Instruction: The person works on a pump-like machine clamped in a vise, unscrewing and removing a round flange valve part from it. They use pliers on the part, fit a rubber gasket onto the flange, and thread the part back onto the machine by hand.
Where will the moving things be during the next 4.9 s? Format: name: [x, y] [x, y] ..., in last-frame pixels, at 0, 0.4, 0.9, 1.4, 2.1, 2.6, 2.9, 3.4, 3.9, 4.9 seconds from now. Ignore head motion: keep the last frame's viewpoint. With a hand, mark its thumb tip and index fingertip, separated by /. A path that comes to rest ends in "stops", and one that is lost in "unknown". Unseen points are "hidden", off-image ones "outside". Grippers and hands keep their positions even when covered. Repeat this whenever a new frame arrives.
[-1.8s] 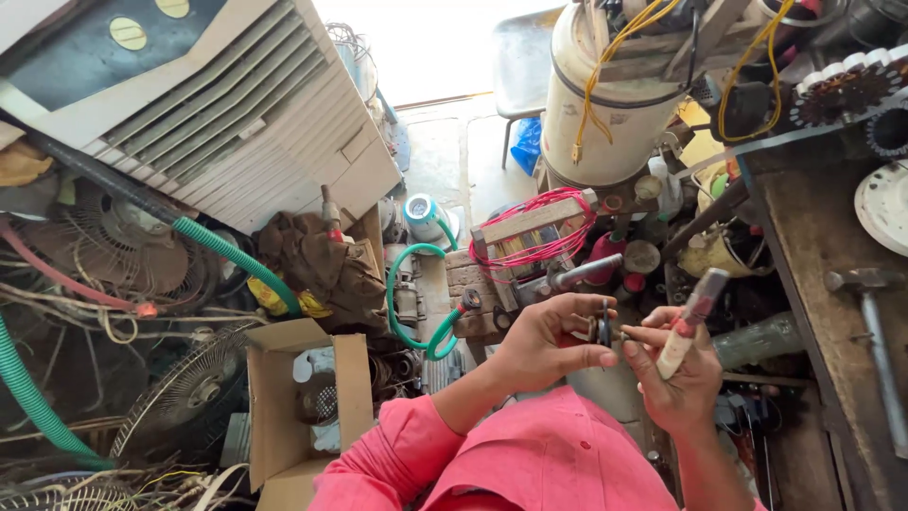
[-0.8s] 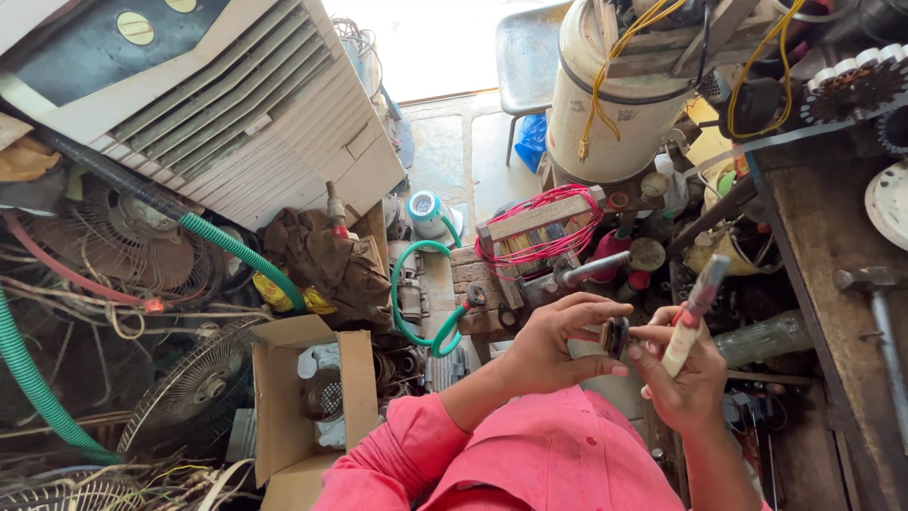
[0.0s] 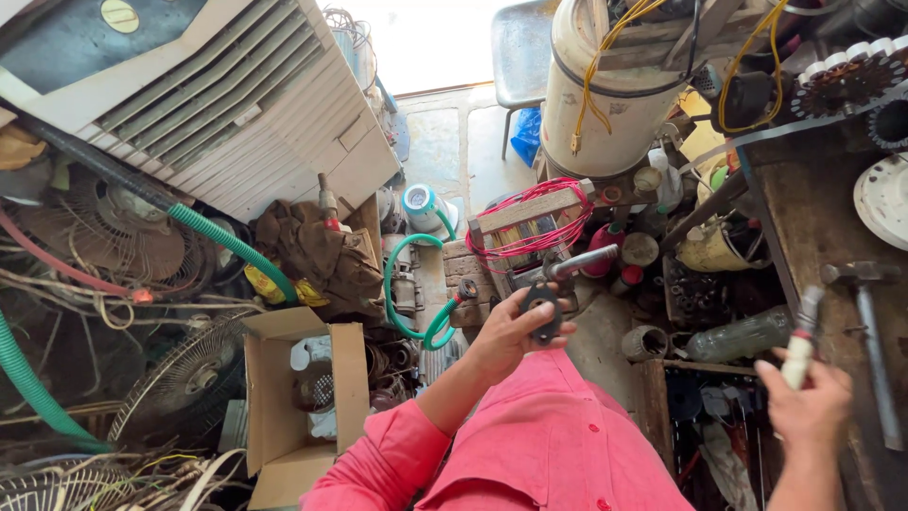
pliers with cream and red handles: [802, 341] outside outside outside hidden hidden hidden hidden hidden hidden
oval flange valve with brass centre: [541, 314] [565, 327] [624, 334] [648, 340] [558, 304] [528, 304] [519, 315] [525, 315] [611, 344] [639, 368]
left hand: [544, 306]/[555, 288] [572, 327]/[577, 306] [634, 336]/[632, 314] [650, 346]/[646, 324] [550, 317]/[559, 287] [519, 314]/[531, 281] [507, 313]/[516, 294] [511, 320]/[513, 310] [471, 316]/[479, 316] [534, 303]/[531, 294]
right hand: [761, 365]/[781, 353] [852, 408]/[894, 413] [859, 419]/[906, 423] [793, 381]/[815, 372] [565, 332]/[576, 308] [530, 326]/[543, 301] [523, 327]/[528, 304] [522, 340]/[533, 303] [632, 346]/[618, 337] [664, 371]/[645, 374]

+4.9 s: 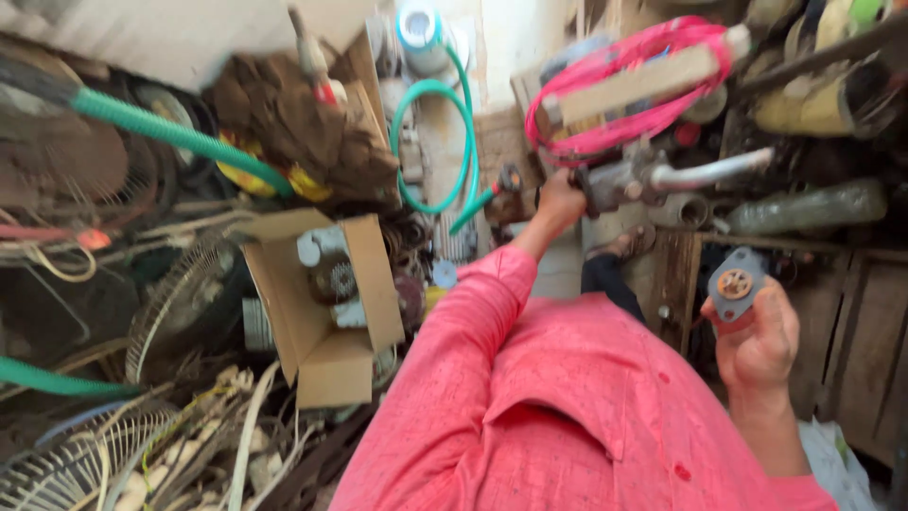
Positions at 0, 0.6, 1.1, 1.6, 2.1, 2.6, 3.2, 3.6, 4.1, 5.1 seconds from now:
oval flange valve with brass centre: [735, 284] [698, 266] [692, 259] [727, 293] [692, 233] [622, 223] [596, 221] [569, 224] [564, 228] [565, 214]
black oval rubber gasket: hidden hidden hidden [540, 195] [559, 236] [583, 221] [582, 250] [565, 227] [562, 226] [558, 209]
left hand: [592, 187]/[587, 174] [601, 170]/[599, 166] [565, 193]/[559, 188] [560, 198]/[532, 185] [559, 222]/[563, 213] [560, 222]/[573, 217] [558, 264]/[570, 265] [548, 225]/[548, 211] [547, 232]/[548, 206] [558, 224]/[547, 219]
right hand: [771, 293]/[739, 290] [731, 271]/[704, 257] [720, 267]/[706, 246] [753, 297]/[737, 278] [722, 237]/[704, 214] [646, 224]/[632, 208] [620, 223]/[608, 209] [599, 223]/[586, 203] [585, 229]/[576, 205] [585, 212]/[584, 198]

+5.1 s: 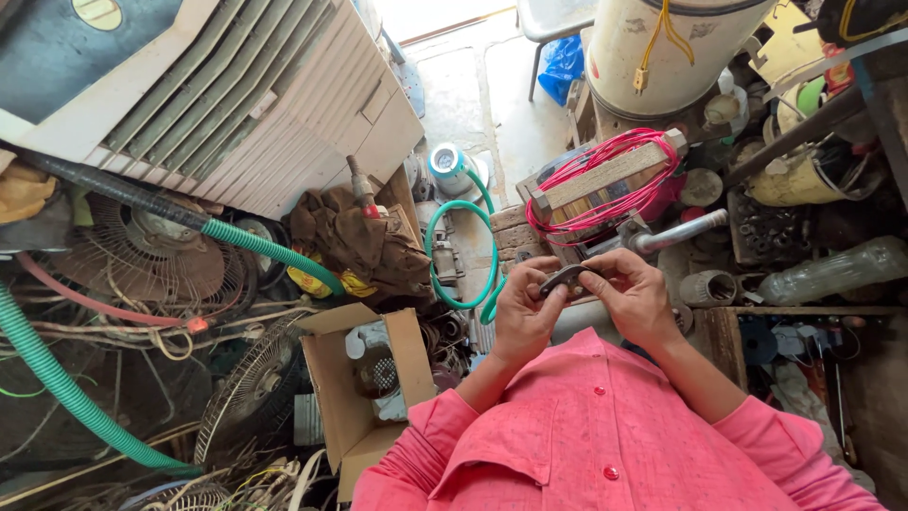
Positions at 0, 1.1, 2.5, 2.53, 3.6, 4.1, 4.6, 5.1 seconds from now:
oval flange valve with brass centre: [567, 281] [569, 294] [570, 309] [571, 309] [590, 297] [574, 290] [596, 281] [590, 272]
black oval rubber gasket: [562, 278] [571, 289] [572, 303] [572, 303] [586, 297] [573, 296] [590, 286] [586, 276]
left hand: [562, 289]/[552, 285] [550, 288]/[556, 286] [559, 288]/[579, 285] [559, 288]/[579, 287] [539, 283]/[561, 264] [545, 295]/[561, 267] [565, 316]/[577, 289] [583, 298]/[584, 294]
right hand: [585, 278]/[584, 267] [584, 301]/[582, 286] [583, 297]/[588, 286] [583, 298]/[588, 286] [620, 294]/[618, 283] [604, 308]/[611, 294] [616, 305]/[632, 301] [614, 302]/[629, 295]

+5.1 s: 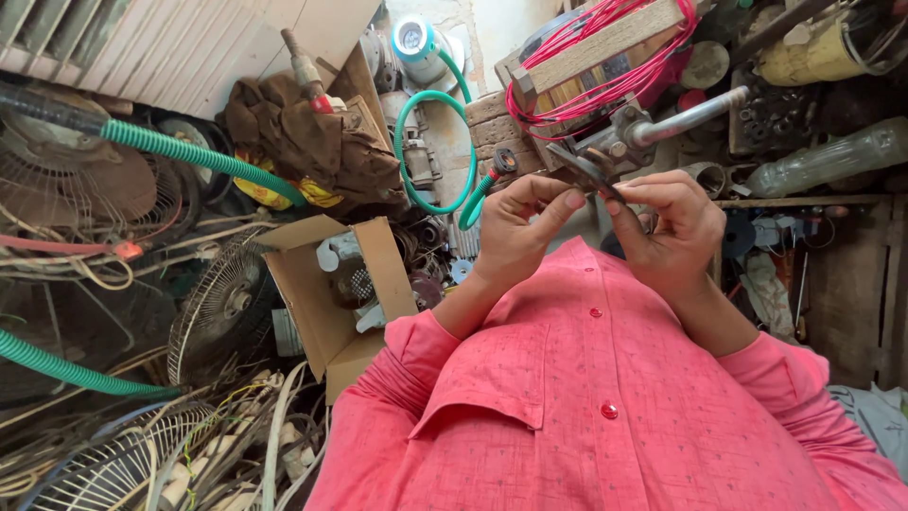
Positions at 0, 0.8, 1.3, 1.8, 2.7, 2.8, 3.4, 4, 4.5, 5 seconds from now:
oval flange valve with brass centre: [583, 166] [676, 209] [643, 244] [606, 222] [584, 207] [577, 200] [557, 189] [551, 234] [570, 222] [571, 210]
black oval rubber gasket: [579, 172] [673, 213] [641, 247] [605, 220] [578, 210] [571, 201] [554, 189] [548, 236] [564, 222] [564, 209]
green hose with oval flange fitting: [501, 166] [501, 170] [489, 209] [535, 253] [565, 213] [559, 204] [544, 188] [538, 232] [508, 165] [507, 165]
left hand: [574, 198]/[574, 192] [508, 189]/[482, 161] [506, 232]/[507, 202] [524, 279]/[557, 237] [596, 242]/[580, 196] [586, 231]/[573, 190] [560, 188]/[564, 179] [546, 248]/[554, 240] [541, 160]/[523, 147] [529, 166]/[493, 148]
right hand: [610, 201]/[628, 192] [700, 230]/[722, 230] [670, 266]/[685, 254] [633, 239]/[643, 227] [606, 234]/[609, 222] [595, 226]/[599, 216] [567, 212]/[571, 193] [554, 253]/[562, 227] [564, 247]/[581, 213] [567, 237]/[581, 206]

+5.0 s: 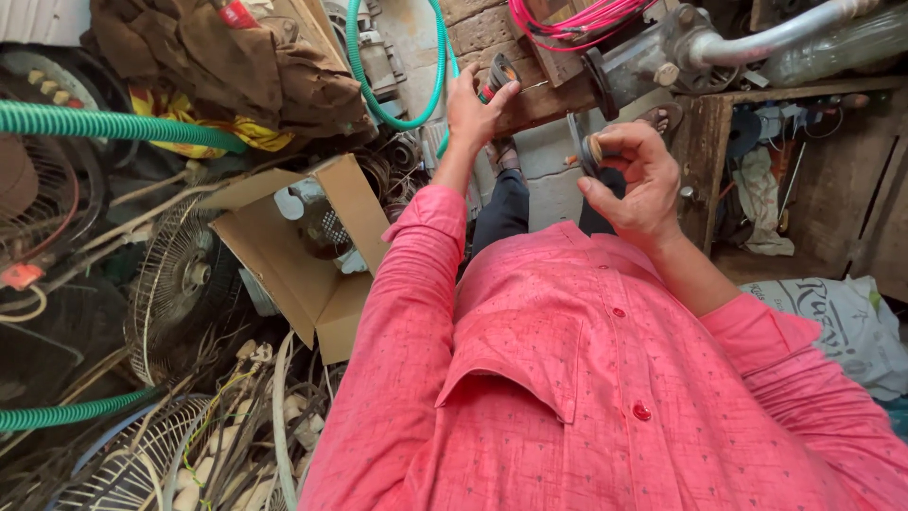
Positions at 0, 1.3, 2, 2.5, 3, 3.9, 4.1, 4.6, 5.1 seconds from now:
oval flange valve with brass centre: [589, 148] [598, 80] [579, 85] [578, 69] [582, 62] [576, 135] [571, 135] [553, 136] [569, 150]
black oval rubber gasket: [580, 148] [593, 82] hidden hidden hidden [581, 138] [562, 127] [547, 128] [565, 138]
left hand: [525, 76]/[476, 49] [610, 85]/[587, 51] [592, 78]/[584, 84] [586, 55]/[580, 39] [563, 34]/[571, 44] [551, 132]/[570, 104] [554, 140]/[570, 101] [544, 148]/[556, 105] [558, 151]/[563, 140]
right hand: [583, 183]/[602, 143] [677, 153]/[699, 122] [571, 125]/[599, 118] [588, 121]/[596, 92] [623, 66]/[621, 34] [623, 128]/[622, 110] [594, 138]/[597, 118] [574, 141]/[580, 124] [584, 138]/[592, 119]

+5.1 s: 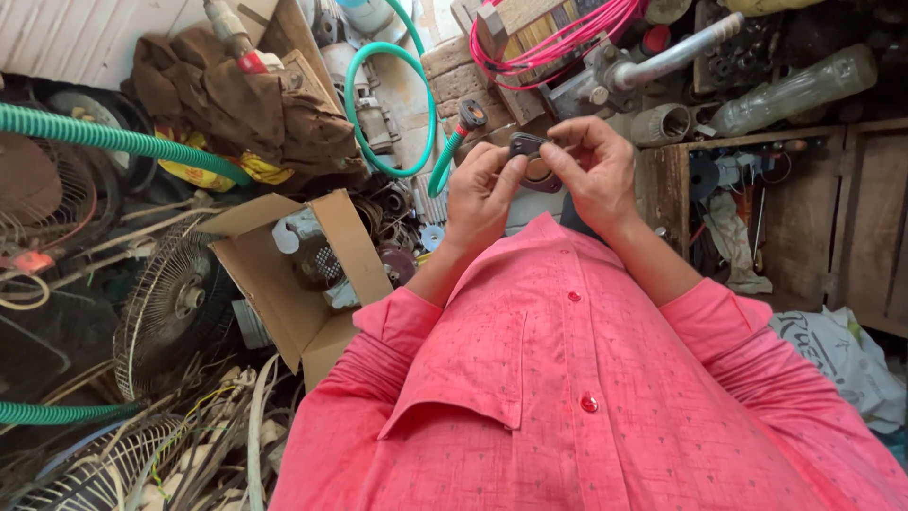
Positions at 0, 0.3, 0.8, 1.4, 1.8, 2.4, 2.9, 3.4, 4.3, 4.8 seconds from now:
oval flange valve with brass centre: [533, 163] [540, 173] [522, 150] [517, 148] [515, 157] [522, 170] [529, 168] [528, 172] [512, 178] [522, 183]
black oval rubber gasket: [529, 153] [534, 165] [514, 142] [510, 139] [510, 150] [518, 161] [525, 166] [522, 172] [512, 178] [522, 183]
left hand: [523, 163]/[527, 156] [531, 166]/[524, 171] [501, 157]/[498, 150] [497, 167]/[490, 163] [493, 169]/[490, 166] [504, 184]/[499, 178] [506, 175]/[499, 179] [506, 176]/[499, 162] [460, 179]/[486, 153] [470, 177]/[494, 158]
right hand: [545, 153]/[551, 138] [541, 149]/[543, 142] [542, 146]/[552, 126] [535, 143]/[549, 135] [540, 150]/[547, 129] [545, 149]/[548, 159] [531, 186]/[538, 142] [533, 203]/[540, 146] [530, 209]/[554, 161] [540, 208]/[550, 172]

